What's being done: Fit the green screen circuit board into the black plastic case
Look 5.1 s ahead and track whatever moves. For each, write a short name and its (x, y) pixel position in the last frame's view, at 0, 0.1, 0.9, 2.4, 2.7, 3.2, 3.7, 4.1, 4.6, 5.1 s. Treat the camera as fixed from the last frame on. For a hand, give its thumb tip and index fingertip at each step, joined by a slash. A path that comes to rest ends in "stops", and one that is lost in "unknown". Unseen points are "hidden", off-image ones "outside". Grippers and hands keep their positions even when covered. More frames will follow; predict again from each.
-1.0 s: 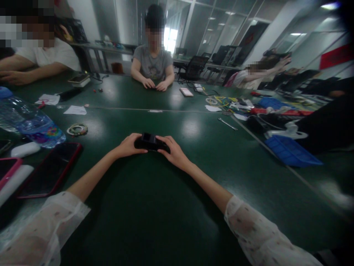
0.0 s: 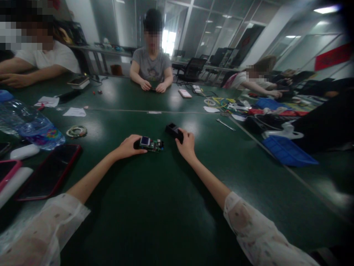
black plastic case cover: (174, 132) (174, 132) (174, 133) (164, 128) (154, 137) (150, 144) stops
right hand: (178, 139)/(179, 129) (178, 140)/(179, 129) (178, 140)/(179, 129) (170, 139)/(173, 125) (162, 146)/(160, 132) (158, 153)/(154, 140) stops

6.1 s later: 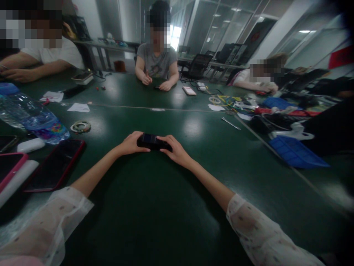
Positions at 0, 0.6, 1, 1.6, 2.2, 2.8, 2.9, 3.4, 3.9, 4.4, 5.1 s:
black plastic case cover: (153, 141) (155, 140) (159, 134) (176, 130) (175, 131) (175, 131) (175, 131) (172, 126) (158, 135) (153, 141) (153, 142)
left hand: (149, 151)/(148, 136) (149, 150)/(146, 135) (149, 148)/(148, 136) (149, 148)/(148, 138) (150, 148)/(148, 138) (150, 149)/(148, 138) (150, 149)/(149, 138) (149, 149)/(149, 138) (149, 149)/(148, 133) (149, 151)/(147, 125) (150, 150)/(148, 136)
right hand: (163, 149)/(158, 138) (163, 149)/(159, 136) (165, 144)/(165, 131) (179, 138)/(181, 127) (180, 139)/(181, 127) (179, 138)/(181, 127) (180, 138)/(181, 127) (176, 136)/(178, 123) (166, 144)/(164, 132) (163, 149)/(159, 137) (162, 151)/(158, 138)

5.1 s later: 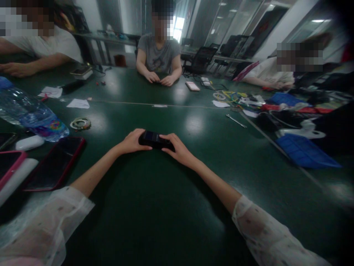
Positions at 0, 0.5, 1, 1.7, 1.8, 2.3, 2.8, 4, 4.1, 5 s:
black plastic case cover: (155, 140) (156, 140) (156, 140) (158, 141) (159, 141) (159, 141) (159, 140) (160, 138) (161, 137) (190, 126)
left hand: (151, 149)/(149, 134) (152, 149)/(149, 134) (151, 149)/(150, 134) (151, 138)/(152, 135) (150, 139)/(152, 136) (150, 138)/(152, 136) (149, 134)/(150, 137) (149, 149)/(150, 133) stops
right hand: (165, 149)/(161, 136) (165, 150)/(163, 136) (164, 149)/(163, 132) (166, 148)/(164, 135) (166, 149)/(164, 135) (165, 149)/(164, 135) (165, 149)/(164, 134) (165, 147)/(166, 134) (166, 147)/(167, 133) (189, 134)/(201, 122)

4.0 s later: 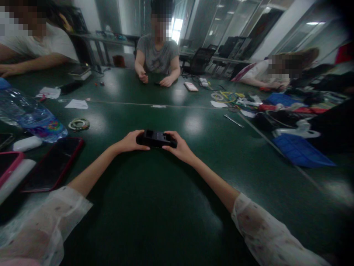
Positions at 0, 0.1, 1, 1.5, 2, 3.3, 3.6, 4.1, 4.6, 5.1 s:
black plastic case cover: (158, 138) (159, 137) (188, 126) (188, 126) (188, 126) (161, 129) (155, 140) stops
left hand: (148, 149)/(148, 134) (148, 148)/(148, 132) (148, 147)/(149, 136) (148, 146)/(149, 136) (148, 147)/(149, 136) (149, 147)/(150, 136) (148, 149)/(148, 122) (150, 148)/(151, 129) stops
right hand: (164, 147)/(165, 134) (164, 147)/(166, 133) (188, 134)/(199, 122) (189, 133)/(196, 122) (189, 132)/(195, 123) (167, 139)/(170, 123) (163, 149)/(161, 133) stops

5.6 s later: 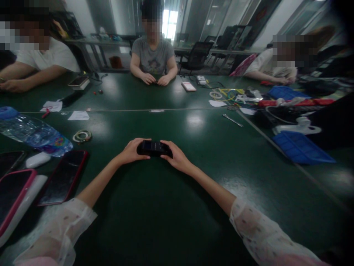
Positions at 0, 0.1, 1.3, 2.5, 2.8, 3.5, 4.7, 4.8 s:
black plastic case cover: (154, 149) (154, 149) (176, 135) (176, 136) (177, 135) (157, 144) (153, 147) (154, 146)
right hand: (163, 156)/(161, 142) (163, 156)/(161, 142) (178, 143)/(183, 132) (178, 143)/(183, 133) (179, 142)/(184, 133) (163, 154)/(165, 138) (161, 154)/(160, 138) (162, 154)/(160, 138)

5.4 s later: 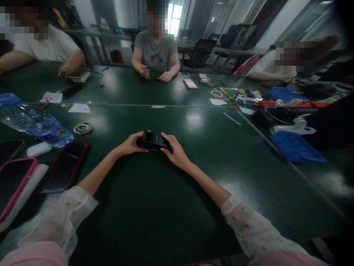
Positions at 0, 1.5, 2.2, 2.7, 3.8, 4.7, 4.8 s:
left hand: (148, 151)/(152, 133) (149, 153)/(151, 137) (147, 153)/(152, 138) (145, 153)/(151, 136) (138, 129)/(138, 130) (146, 148)/(149, 130) (147, 152)/(149, 132)

